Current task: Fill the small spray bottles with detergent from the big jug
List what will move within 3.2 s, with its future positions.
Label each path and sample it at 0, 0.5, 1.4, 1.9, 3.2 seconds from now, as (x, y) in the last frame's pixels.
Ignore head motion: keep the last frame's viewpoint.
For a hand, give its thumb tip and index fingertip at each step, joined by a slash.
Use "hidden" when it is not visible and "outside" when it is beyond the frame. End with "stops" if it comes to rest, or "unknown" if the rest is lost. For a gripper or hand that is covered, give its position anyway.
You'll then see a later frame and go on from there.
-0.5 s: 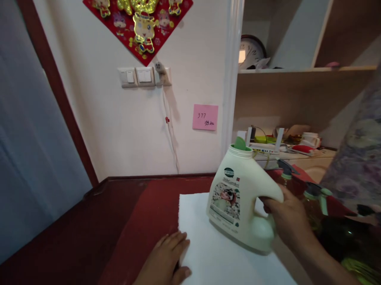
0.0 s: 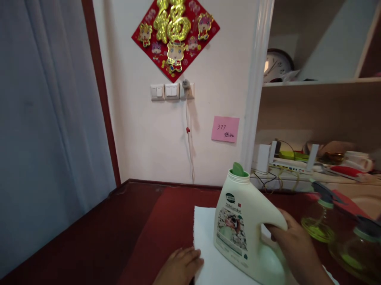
large pale green detergent jug: (246, 228) (262, 228) stops
left hand: outside/(206, 261) outside/(194, 274) unknown
right hand: (268, 222)/(265, 212) (280, 230)/(282, 212) unknown

